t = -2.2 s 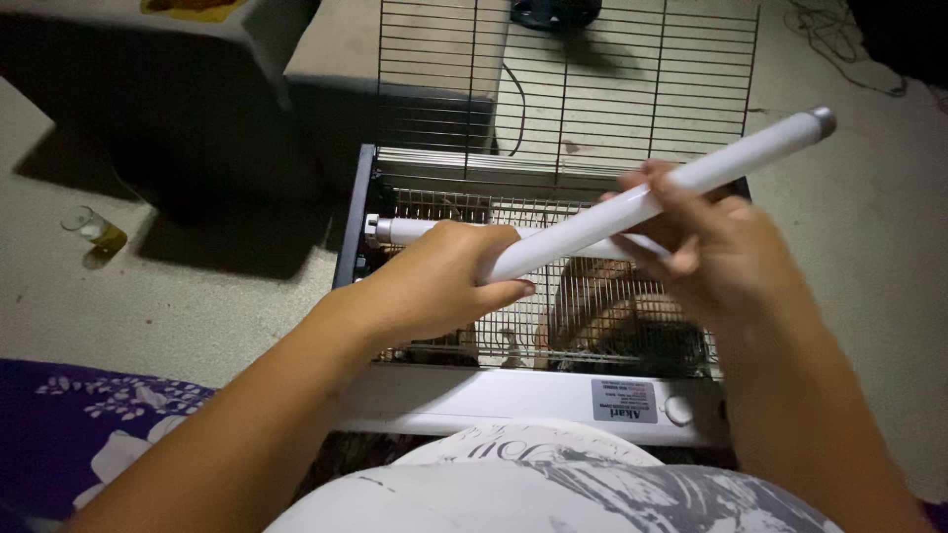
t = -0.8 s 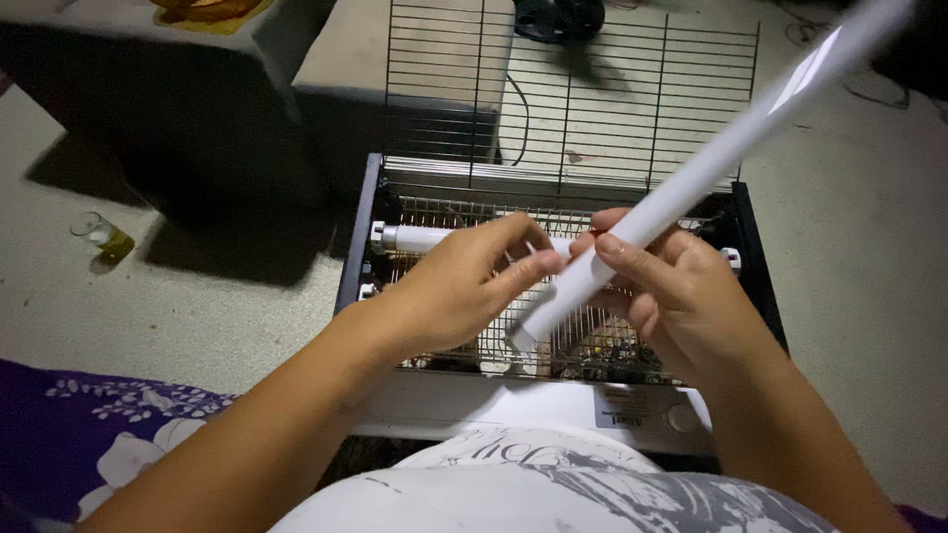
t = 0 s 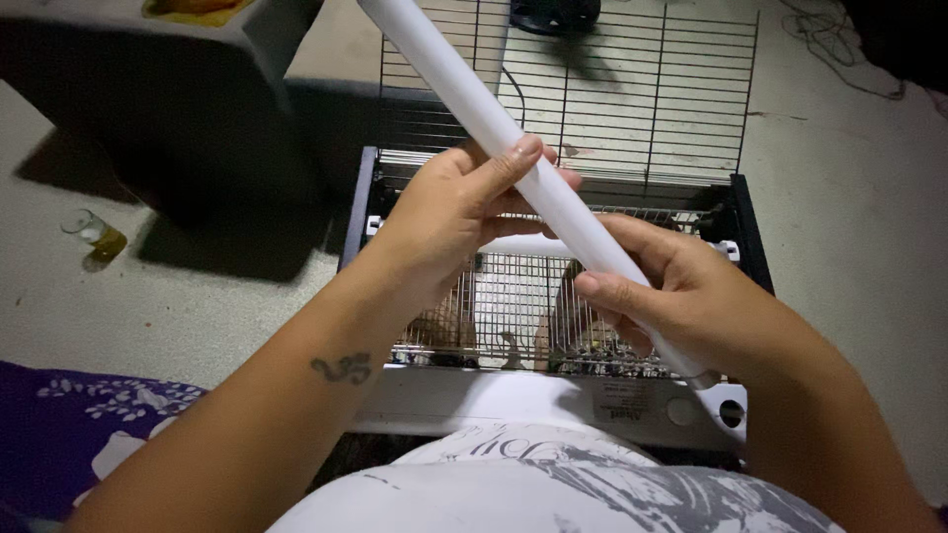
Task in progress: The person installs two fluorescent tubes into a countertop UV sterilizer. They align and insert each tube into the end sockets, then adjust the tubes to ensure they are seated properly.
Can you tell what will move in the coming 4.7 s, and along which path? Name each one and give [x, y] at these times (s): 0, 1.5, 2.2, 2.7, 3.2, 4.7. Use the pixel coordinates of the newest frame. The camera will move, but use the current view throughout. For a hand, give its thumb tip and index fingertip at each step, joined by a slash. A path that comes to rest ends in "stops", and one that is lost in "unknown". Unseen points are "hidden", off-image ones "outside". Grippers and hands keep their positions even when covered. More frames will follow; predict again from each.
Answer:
white fluorescent tube: [536, 178] [525, 174] [604, 165] [603, 164] [615, 159] [663, 196]
left hand: [530, 141]/[548, 165] [311, 97]/[379, 103] [355, 130]/[398, 141] [370, 144]/[390, 137] [400, 154]/[413, 152] [439, 182]/[450, 234]
right hand: [582, 289]/[573, 245] [718, 242]/[696, 216] [813, 161]/[800, 149] [815, 157]/[803, 147] [858, 146]/[827, 148] [872, 146]/[868, 163]

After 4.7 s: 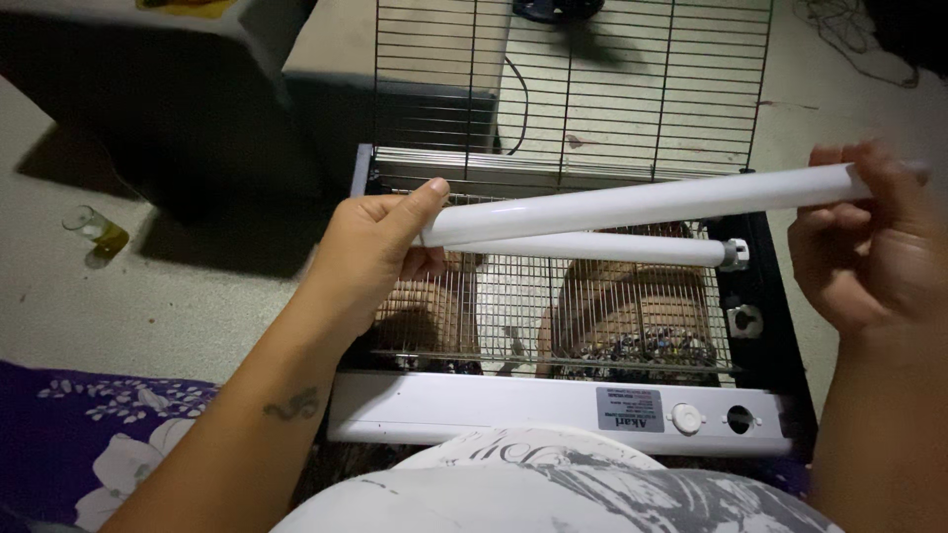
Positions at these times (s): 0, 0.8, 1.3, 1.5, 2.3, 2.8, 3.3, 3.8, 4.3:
white fluorescent tube: [662, 201] [668, 211] [672, 210] [675, 210] [658, 219] [690, 200] [686, 194] [677, 200] [633, 230]
left hand: [438, 187]/[450, 239] [460, 192]/[471, 246] [471, 199]/[479, 241] [473, 201]/[480, 240] [559, 295]/[539, 264] [586, 286]/[553, 271] [581, 305]/[562, 262] [573, 303]/[566, 263] [529, 319]/[516, 279]
right hand: [872, 151]/[868, 167] [773, 166]/[765, 181] [774, 167]/[757, 181] [777, 169]/[755, 183] [728, 161]/[704, 179] [667, 202]/[653, 202] [658, 193]/[640, 188] [697, 169]/[657, 181] [802, 136]/[749, 146]

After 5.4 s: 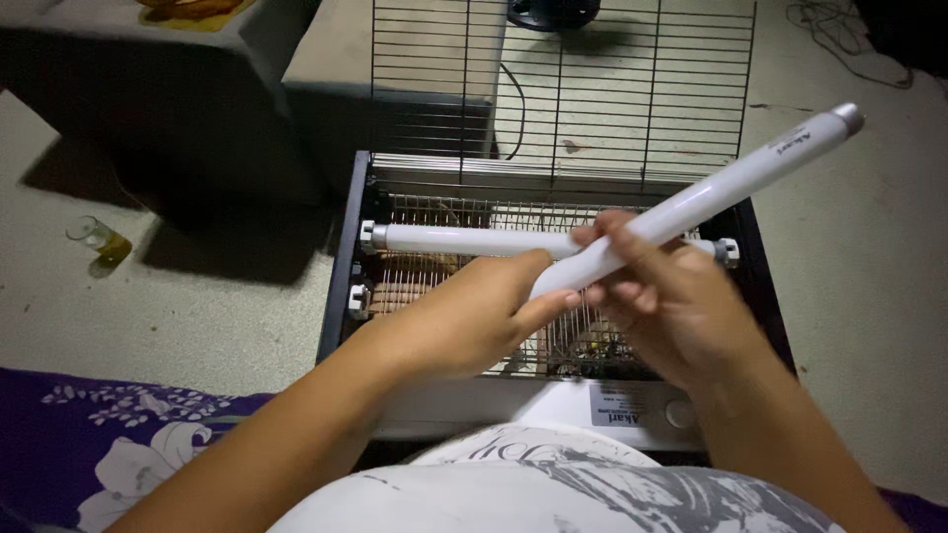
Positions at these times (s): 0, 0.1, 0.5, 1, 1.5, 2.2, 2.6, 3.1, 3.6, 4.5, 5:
white fluorescent tube: [671, 218] [674, 215] [646, 236] [629, 248] [570, 263] [547, 276] [577, 267] [590, 271] [518, 149] [561, 232] [549, 255]
left hand: [585, 299]/[571, 280] [585, 299]/[568, 274] [547, 327]/[548, 291] [526, 298]/[522, 262] [498, 292]/[504, 255] [469, 298]/[485, 261] [484, 294]/[501, 250] [526, 305]/[518, 268] [546, 168]/[534, 162] [380, 157]/[394, 165] [365, 181]/[380, 191]
right hand: [620, 225]/[582, 242] [618, 230]/[591, 227] [722, 186]/[696, 191] [816, 194]/[791, 201] [774, 279]/[769, 248] [774, 268]/[785, 242] [762, 253]/[747, 250] [735, 283]/[734, 248] [815, 208]/[828, 174] [696, 315]/[686, 272] [616, 312]/[607, 269]

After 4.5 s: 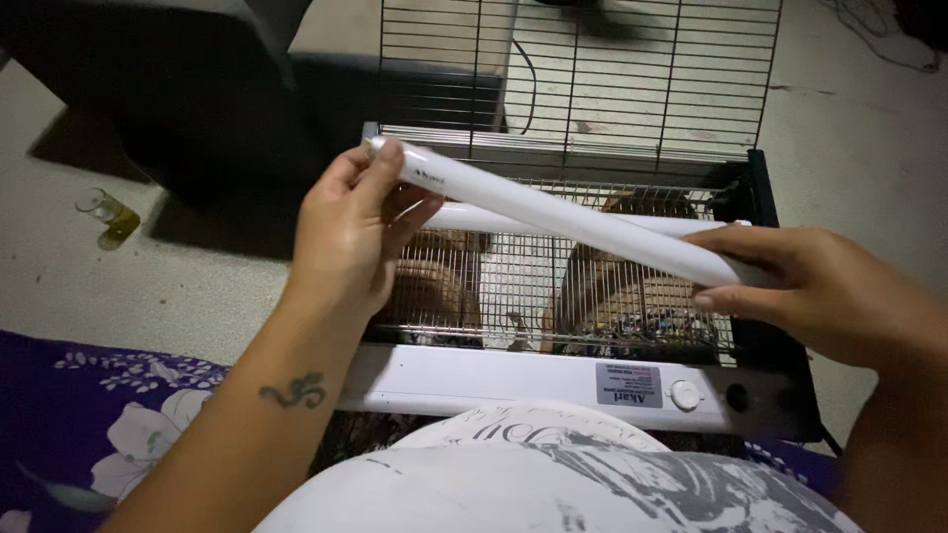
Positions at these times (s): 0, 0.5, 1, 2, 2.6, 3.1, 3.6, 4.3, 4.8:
white fluorescent tube: [575, 222] [562, 245] [563, 278] [562, 286] [560, 284] [561, 285] stops
left hand: [392, 142]/[406, 151] [375, 167]/[390, 177] [352, 246]/[354, 236] [380, 297]/[378, 258] [385, 298]/[380, 253] [388, 298]/[380, 260] stops
right hand: [710, 309]/[700, 266] [629, 305]/[620, 261] [643, 318]/[616, 276] [627, 325]/[605, 281] [615, 319]/[601, 276] [612, 318]/[594, 275] [621, 321]/[602, 278] [623, 326]/[600, 287] [615, 331]/[600, 292]

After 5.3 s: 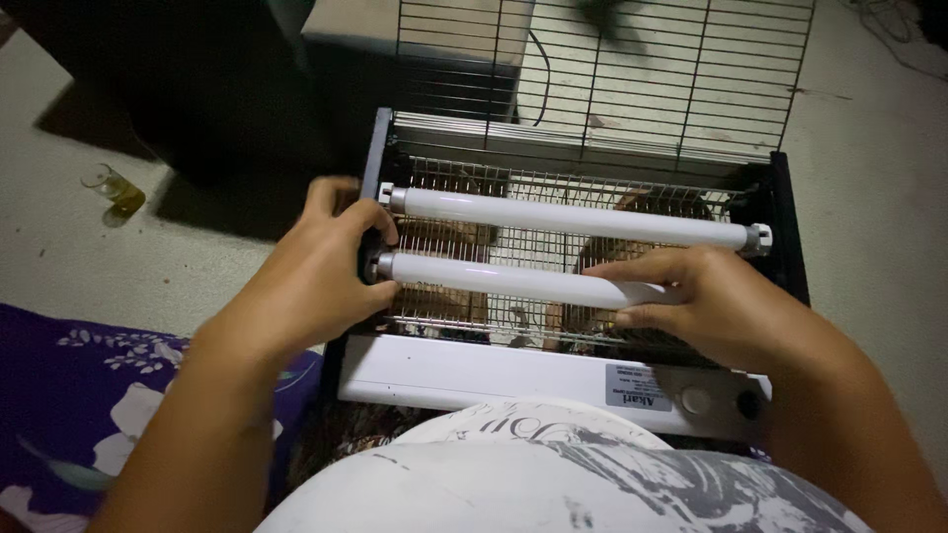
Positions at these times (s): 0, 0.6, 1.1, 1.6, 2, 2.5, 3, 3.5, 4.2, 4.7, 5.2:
white fluorescent tube: [560, 287] [571, 293] [583, 290] [580, 282] [572, 282] [577, 286] stops
left hand: [390, 293]/[383, 242] [566, 316]/[567, 280] [566, 310]/[561, 285] [563, 306]/[561, 277] stops
right hand: [607, 324]/[592, 284] [603, 329]/[590, 284] [796, 244]/[788, 217] [762, 333]/[772, 275] [747, 321]/[758, 288] [756, 328]/[770, 292] [753, 325]/[766, 289] [753, 324]/[764, 289] [764, 325]/[818, 272] [761, 320]/[784, 292] [754, 319]/[779, 298]

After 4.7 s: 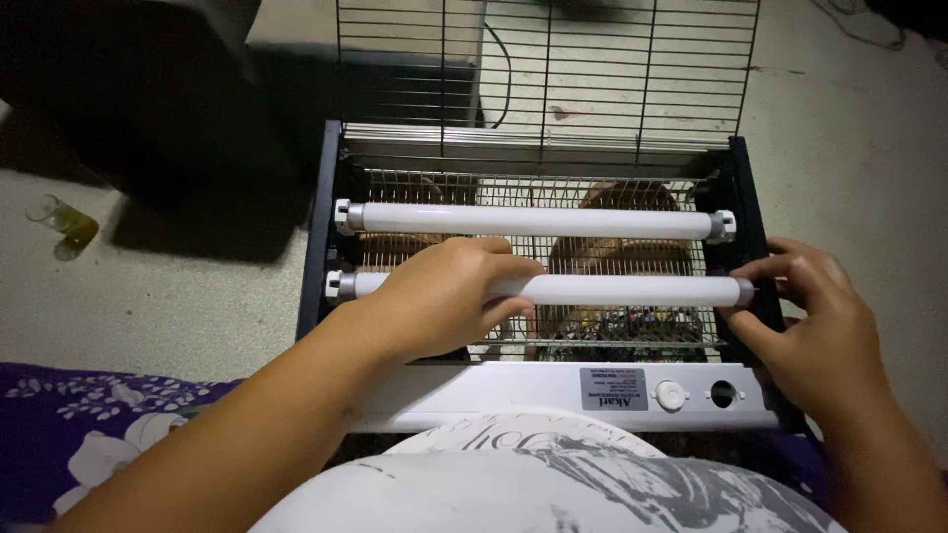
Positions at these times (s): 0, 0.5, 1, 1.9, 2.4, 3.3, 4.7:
left hand: [532, 313]/[539, 278] [528, 312]/[538, 278] [529, 314]/[538, 276] [552, 312]/[576, 270] [566, 315]/[605, 272] [565, 318]/[600, 279] [559, 313]/[600, 275]

